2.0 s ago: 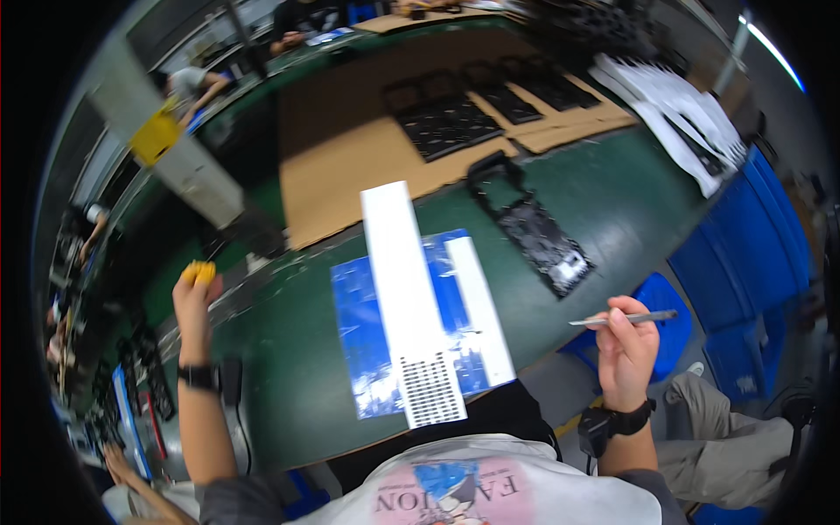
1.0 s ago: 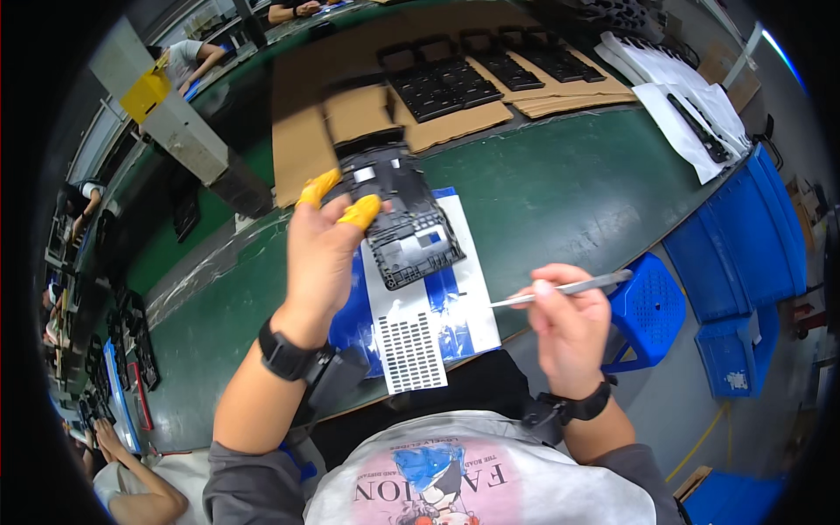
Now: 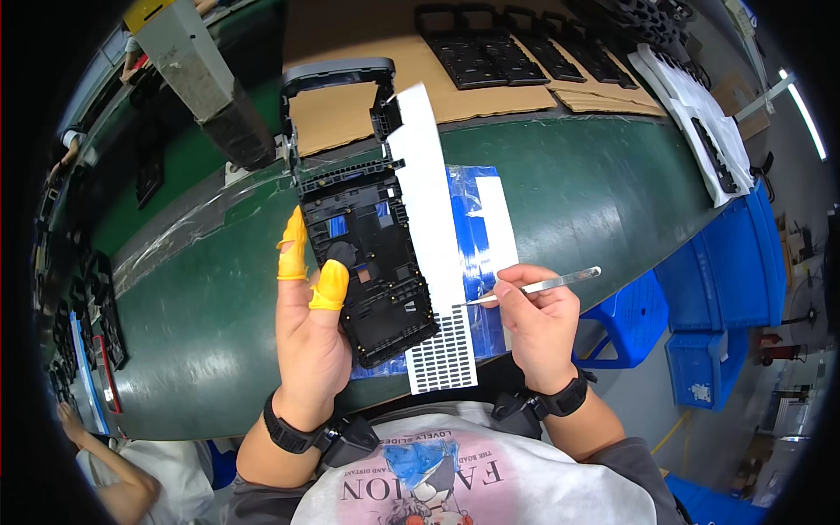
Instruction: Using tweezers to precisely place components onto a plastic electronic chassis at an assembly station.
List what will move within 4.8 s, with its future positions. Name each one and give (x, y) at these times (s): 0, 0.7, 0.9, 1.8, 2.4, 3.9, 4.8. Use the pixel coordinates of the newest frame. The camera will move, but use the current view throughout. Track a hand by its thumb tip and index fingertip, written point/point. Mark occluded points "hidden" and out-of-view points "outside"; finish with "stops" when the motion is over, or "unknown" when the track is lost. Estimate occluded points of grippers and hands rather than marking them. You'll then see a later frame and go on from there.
black plastic chassis: (364, 252) (388, 274) (385, 273) (372, 266) (347, 259) (392, 284) (358, 287)
metal tweezers: (535, 286) (493, 298) (489, 296) (528, 291) (536, 293) (482, 278) (604, 273)
left hand: (335, 267)/(305, 212) (363, 271)/(360, 220) (363, 271)/(354, 220) (377, 335)/(326, 216) (310, 266)/(295, 219) (359, 276)/(357, 235) (342, 346)/(302, 244)
right hand: (502, 288)/(502, 272) (454, 309)/(453, 282) (452, 306)/(451, 281) (506, 291)/(505, 268) (505, 292)/(505, 278) (446, 285)/(445, 259) (598, 266)/(595, 249)

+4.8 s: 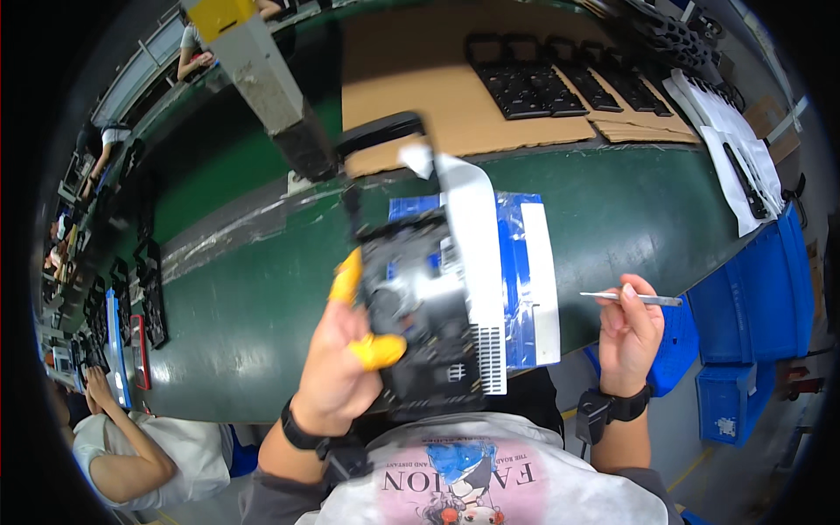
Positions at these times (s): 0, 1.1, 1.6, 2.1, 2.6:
black plastic chassis: (417, 295) hidden hidden hidden (223, 179)
metal tweezers: (633, 298) (616, 281) (615, 262) (621, 273) (635, 289)
right hand: (628, 292)/(625, 276) (600, 267)/(599, 259) (605, 254)/(605, 257) (612, 262)/(607, 261) (620, 274)/(619, 270)

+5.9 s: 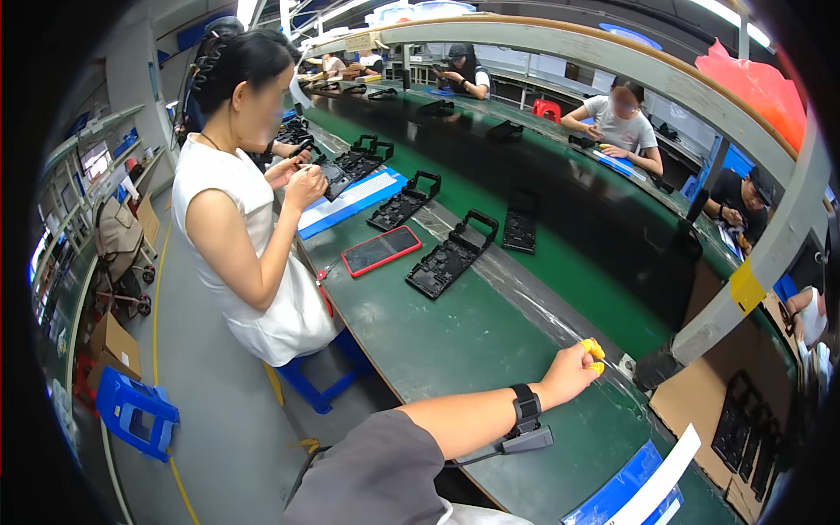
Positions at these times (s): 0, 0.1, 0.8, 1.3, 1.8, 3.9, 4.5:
black plastic chassis: (731, 430) (731, 430) (731, 430) (731, 430) (731, 430) (742, 418) (630, 478)
left hand: (594, 369)/(597, 356) (592, 368)/(594, 355) (599, 367)/(598, 358) (591, 361)/(591, 350) (584, 366)/(586, 353) (737, 393)/(738, 374) (610, 462)/(628, 441)

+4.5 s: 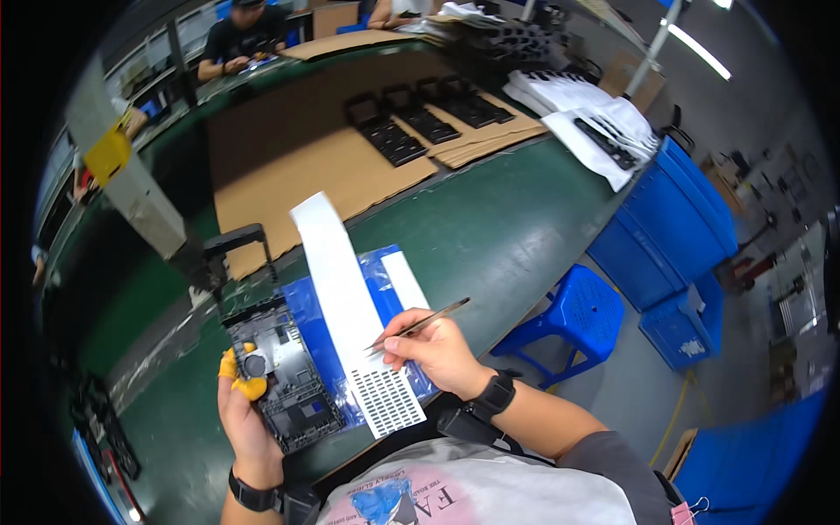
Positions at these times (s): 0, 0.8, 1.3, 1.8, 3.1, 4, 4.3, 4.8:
black plastic chassis: (278, 361) (283, 345) (285, 342) (304, 345) (300, 345) (277, 334) (280, 342) (281, 343)
metal tweezers: (420, 324) (424, 328) (432, 324) (388, 342) (383, 339) (429, 297) (426, 329) (425, 331)
left hand: (254, 378)/(246, 339) (251, 344)/(251, 324) (260, 346)/(255, 323) (271, 347)/(278, 326) (272, 346)/(274, 327) (293, 381)/(246, 319) (246, 349)/(241, 326) (246, 349)/(247, 323)
right hand: (391, 342)/(388, 336) (388, 337)/(388, 329) (396, 335)/(391, 320) (342, 357)/(335, 336) (339, 355)/(330, 335) (392, 301)/(389, 291) (388, 340)/(384, 328) (387, 343)/(383, 331)

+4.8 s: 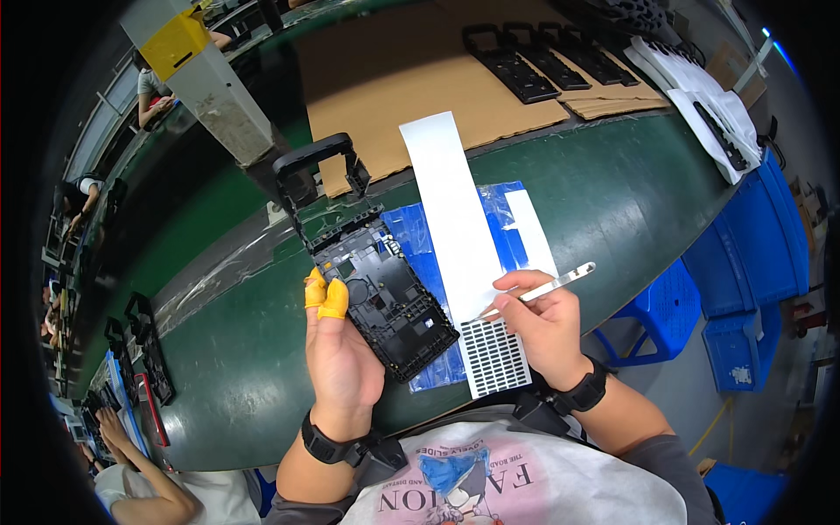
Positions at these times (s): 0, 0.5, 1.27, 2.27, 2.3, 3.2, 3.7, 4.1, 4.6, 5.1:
black plastic chassis: (378, 287) (409, 310) (392, 310) (392, 336) (392, 335) (363, 310) (350, 299) (364, 319) (468, 303) (443, 299)
metal tweezers: (533, 293) (488, 289) (483, 282) (573, 224) (576, 218) (573, 233) stops
smartphone with pink screen: hidden hidden hidden hidden hidden hidden (575, 406) (575, 426) (599, 435) (592, 418)
left hand: (332, 290)/(335, 259) (380, 297)/(381, 267) (376, 296)/(378, 265) (414, 326)/(391, 262) (414, 327)/(391, 263) unknown
right hand: (501, 302)/(498, 287) (452, 303)/(447, 280) (451, 296)/(442, 271) (584, 231)/(588, 202) (585, 233)/(589, 202) (569, 404)/(572, 397) (556, 407)/(573, 383) (592, 463)/(577, 437) (580, 457)/(618, 435) (576, 447)/(612, 419)

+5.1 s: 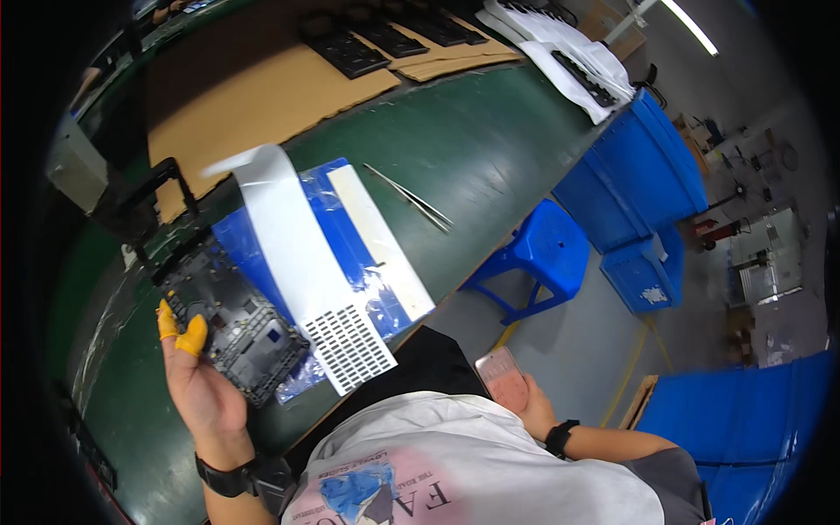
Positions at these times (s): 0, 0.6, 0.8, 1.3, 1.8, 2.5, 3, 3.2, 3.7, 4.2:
black plastic chassis: (226, 308) (152, 353) (153, 355) (163, 368) (155, 348) (86, 279) (69, 255) (58, 236) stops
smartphone with pink screen: (504, 381) (483, 377) (485, 380) (489, 387) (477, 381) hidden hidden hidden hidden hidden
left hand: (195, 328)/(178, 289) (218, 330)/(187, 288) (213, 319)/(191, 278) (211, 323)/(195, 279) (207, 325)/(193, 280) (68, 278)/(74, 267) (95, 277)/(84, 257) (106, 295)/(98, 266) (241, 190)/(248, 158) (317, 55)/(297, 65)
right hand: (498, 413)/(526, 376) (489, 404)/(492, 374) (526, 423)/(514, 410) (483, 409)/(488, 367) (477, 410)/(476, 364) outside outside outside (708, 397)/(694, 426) (450, 246)/(450, 224)

